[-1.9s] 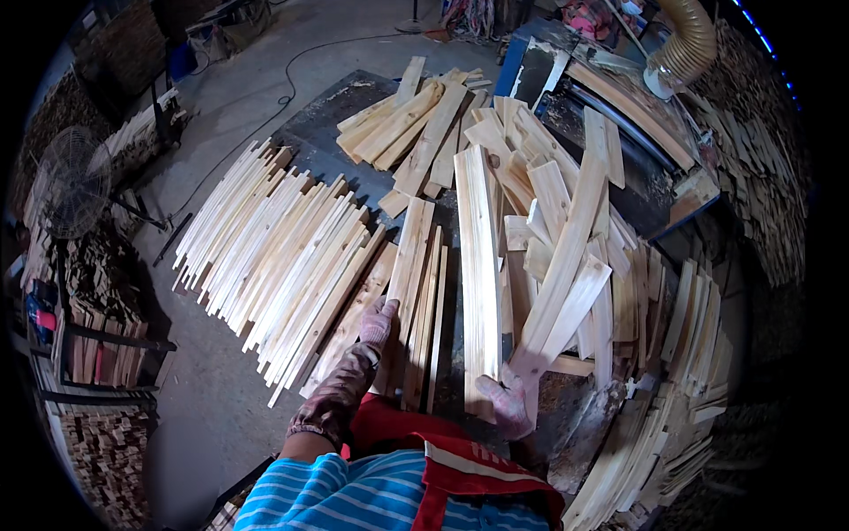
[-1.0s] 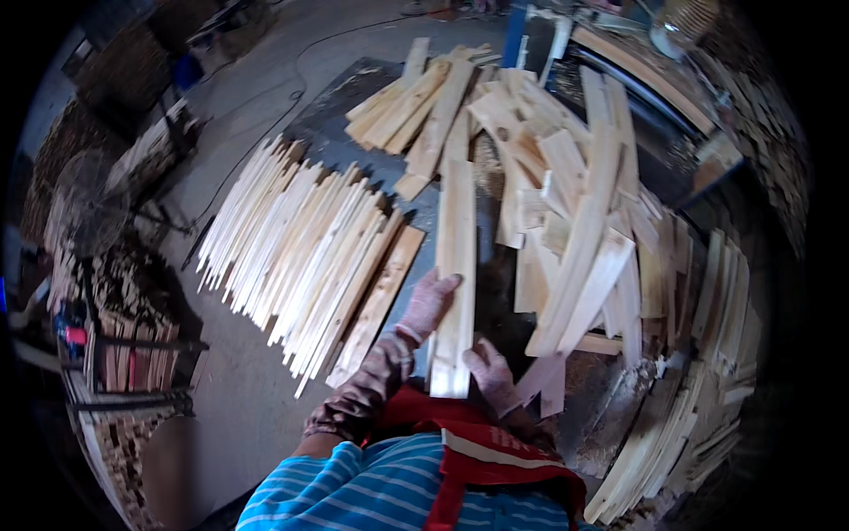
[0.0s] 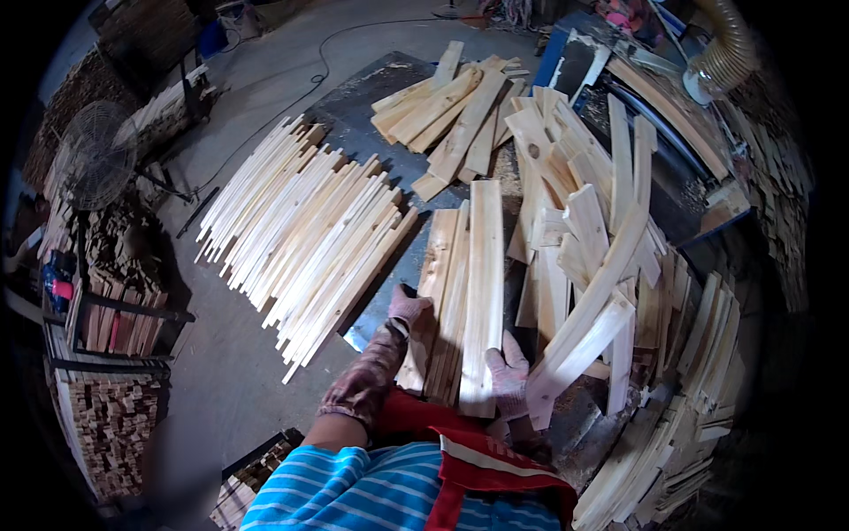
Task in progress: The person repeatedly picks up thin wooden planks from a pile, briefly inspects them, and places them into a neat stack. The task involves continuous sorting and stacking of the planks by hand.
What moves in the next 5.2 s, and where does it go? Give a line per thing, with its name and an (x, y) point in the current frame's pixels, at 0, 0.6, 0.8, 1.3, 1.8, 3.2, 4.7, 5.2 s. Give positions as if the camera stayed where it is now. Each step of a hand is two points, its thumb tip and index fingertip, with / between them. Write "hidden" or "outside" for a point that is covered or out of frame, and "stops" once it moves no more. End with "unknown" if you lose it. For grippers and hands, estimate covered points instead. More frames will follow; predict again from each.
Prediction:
wide pale wooden plank: (484, 295) (484, 294) (483, 288) (441, 264) (377, 265) hidden hidden hidden
long wooden plank: (597, 295) (597, 295) (597, 295) (597, 295) (653, 322) (431, 245) (450, 263) hidden
smooth pale wooden plank: (584, 348) (584, 348) (584, 348) (584, 348) (584, 348) (584, 348) (584, 348) (580, 308)
left hand: (430, 300)/(412, 288) (434, 306)/(427, 305) (437, 309)/(433, 306) (431, 273)/(434, 267) (381, 282)/(375, 253) (422, 272)/(419, 250) (395, 314)/(393, 282) (361, 298)/(349, 261)
right hand: (492, 351)/(498, 329) (486, 347)/(495, 328) (486, 345)/(493, 325) (462, 348)/(475, 323) (527, 369)/(565, 357) (490, 329)/(499, 317) (468, 389)/(482, 372) (520, 376)/(547, 360)

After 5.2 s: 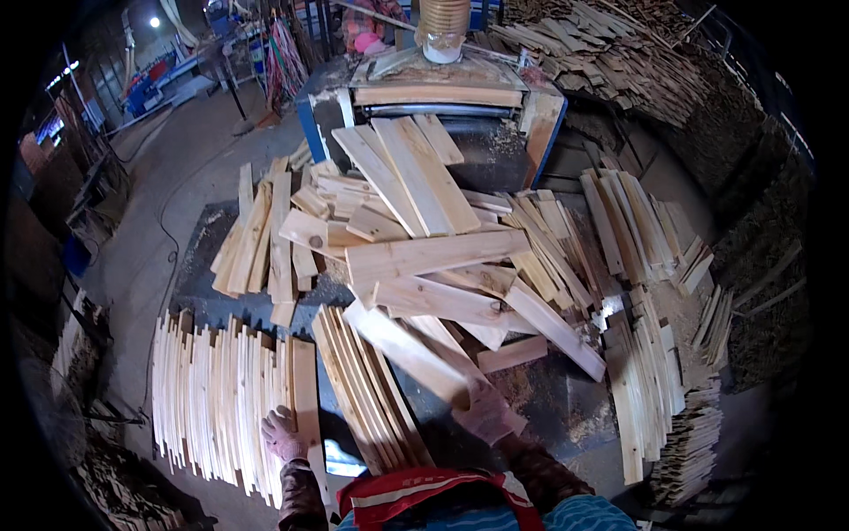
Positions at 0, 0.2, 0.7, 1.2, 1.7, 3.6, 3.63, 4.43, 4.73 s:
smooth pale wooden plank: (409, 352) (335, 351) (313, 346) (309, 362) (305, 388) hidden hidden hidden hidden
tan wooden plank: (440, 175) (440, 175) (425, 178) (456, 238) (438, 267) (320, 371) (314, 390) hidden hidden
cream wooden plank: hidden hidden hidden hidden (443, 183) (441, 268) (420, 269) (422, 300) (419, 353)
left hand: (297, 432)/(267, 412) (328, 406)/(307, 384) (329, 369)/(334, 348) (311, 364)/(323, 360) (311, 408)/(280, 390) (334, 448)/(322, 424) (336, 450)/(321, 428) (342, 408)/(330, 401) (361, 413)/(352, 406)
right hand: (454, 407)/(467, 378) (392, 414)/(402, 383) (432, 231)/(455, 208) (517, 290)/(485, 289) (455, 365)/(466, 331) (462, 340)/(446, 331) (458, 342)/(441, 335) (427, 418)/(438, 388) (423, 444)/(418, 432)

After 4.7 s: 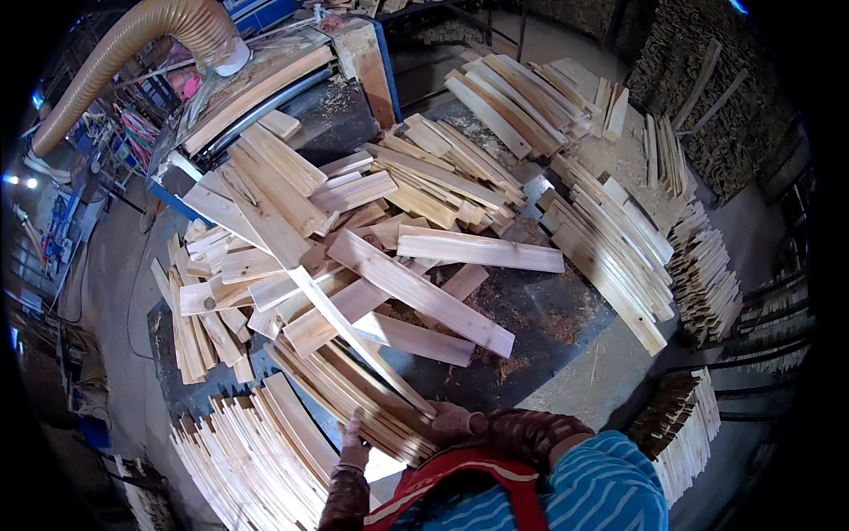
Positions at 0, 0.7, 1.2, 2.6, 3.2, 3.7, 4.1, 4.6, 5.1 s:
cream wooden plank: (358, 342) (325, 356) (274, 415) (289, 462) hidden hidden hidden hidden hidden
wide pinkish wooden plank: (422, 292) (422, 292) (411, 283) (253, 363) (242, 405) (279, 413) (265, 433) (355, 403) hidden
yellowish wooden plank: (480, 248) (480, 248) (480, 248) (312, 291) (269, 348) (232, 318) (543, 222) (561, 266) hidden
bunch of wooden planks: hidden hidden hidden hidden hidden (244, 255) (244, 255) (244, 255) (225, 269)
left hand: (354, 418)/(347, 415) (399, 420)/(350, 400) (315, 442)/(294, 434) (319, 418)/(314, 362) (283, 441)/(285, 390) (303, 422)/(304, 400) (267, 437)/(277, 422) (341, 396)/(346, 402) (274, 331)/(278, 339)
right hand: (415, 422)/(408, 411) (459, 402)/(442, 381) (455, 336)/(467, 305) (353, 330)/(348, 323) (292, 381)/(298, 361) (296, 382)/(297, 363) (556, 269)/(549, 267) (577, 304)/(585, 281) (429, 268)/(419, 230)

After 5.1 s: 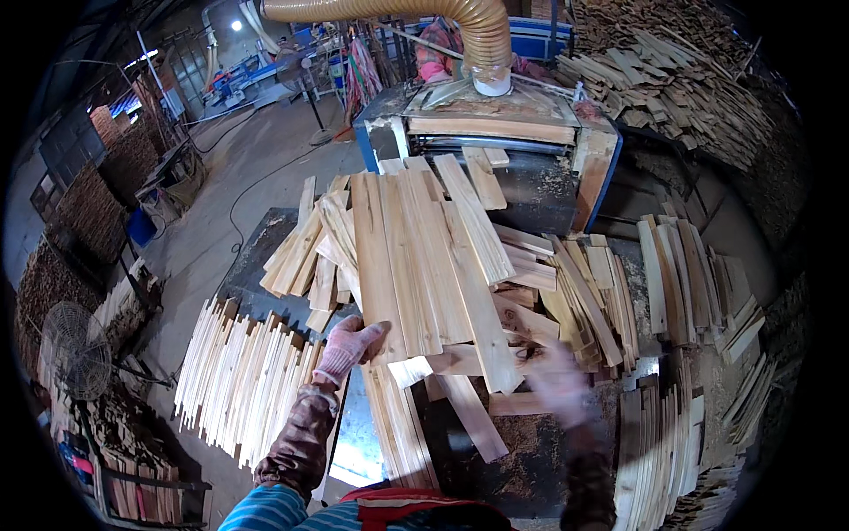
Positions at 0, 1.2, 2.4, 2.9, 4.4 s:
bunch of wooden planks: (402, 265) (366, 279) (322, 338) (373, 373) (340, 366)
left hand: (383, 327)/(378, 332) (346, 359)/(354, 346) (339, 429)/(353, 401) (393, 467)/(376, 447) (372, 442)/(369, 427)
right hand: (532, 373)/(549, 340) (407, 344)/(422, 302) (346, 405)/(380, 355) (440, 420)/(398, 389) (367, 444)/(381, 394)

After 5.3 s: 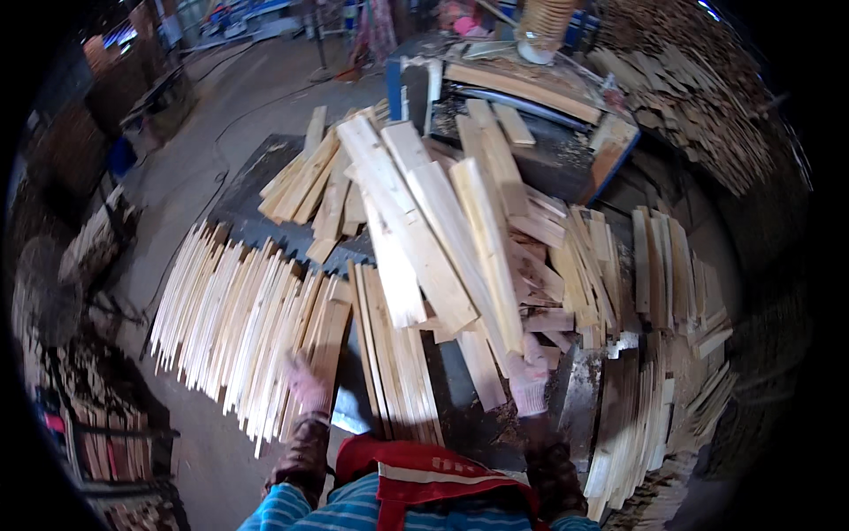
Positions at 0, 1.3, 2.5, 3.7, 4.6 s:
streaked wooden plank: (488, 259) (499, 233) hidden hidden hidden
pale knotted wooden plank: hidden (435, 216) (459, 253) (534, 216) (418, 225)
whitish wooden plank: (409, 223) (409, 223) (409, 223) (432, 203) (295, 156)
left hand: (324, 370)/(307, 354) (362, 360)/(356, 354) (363, 295)/(327, 278) (405, 203)/(408, 202) (319, 184)/(283, 170)
right hand: (506, 353)/(513, 332) (483, 345)/(493, 319) (487, 345)/(492, 333) (530, 306)/(531, 304) (449, 302)/(468, 264)

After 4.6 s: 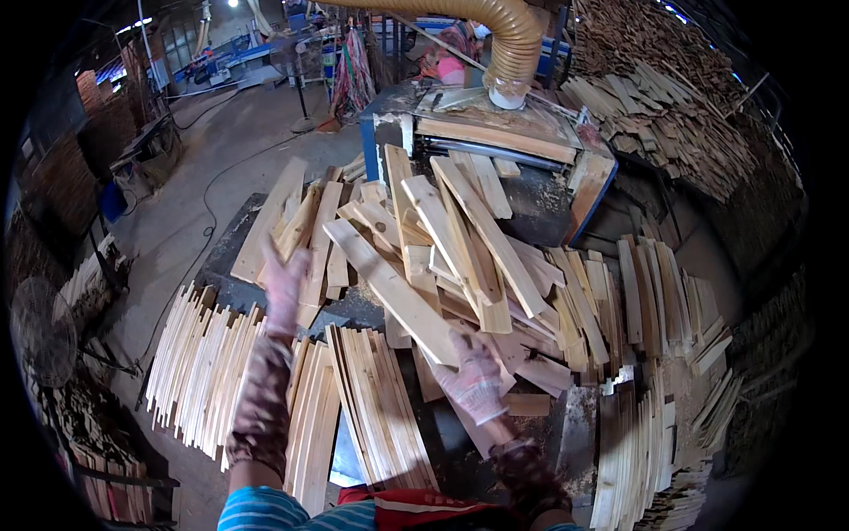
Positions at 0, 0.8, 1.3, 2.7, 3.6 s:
pale knotted wooden plank: (394, 295) (321, 386) hidden hidden hidden
tan wooden plank: (464, 239) (448, 258) (412, 329) (427, 364) (312, 402)
yellowish wooden plank: hidden hidden (503, 337) (501, 323) (484, 367)
left hand: (294, 259)/(258, 243) (342, 442)/(335, 437) (383, 379)/(409, 371) (421, 387)/(444, 384) (324, 411)/(316, 409)
right hand: (431, 368)/(448, 330) (460, 335)/(480, 304) (396, 449)/(408, 412) (524, 374)/(540, 347) (499, 426)/(496, 410)

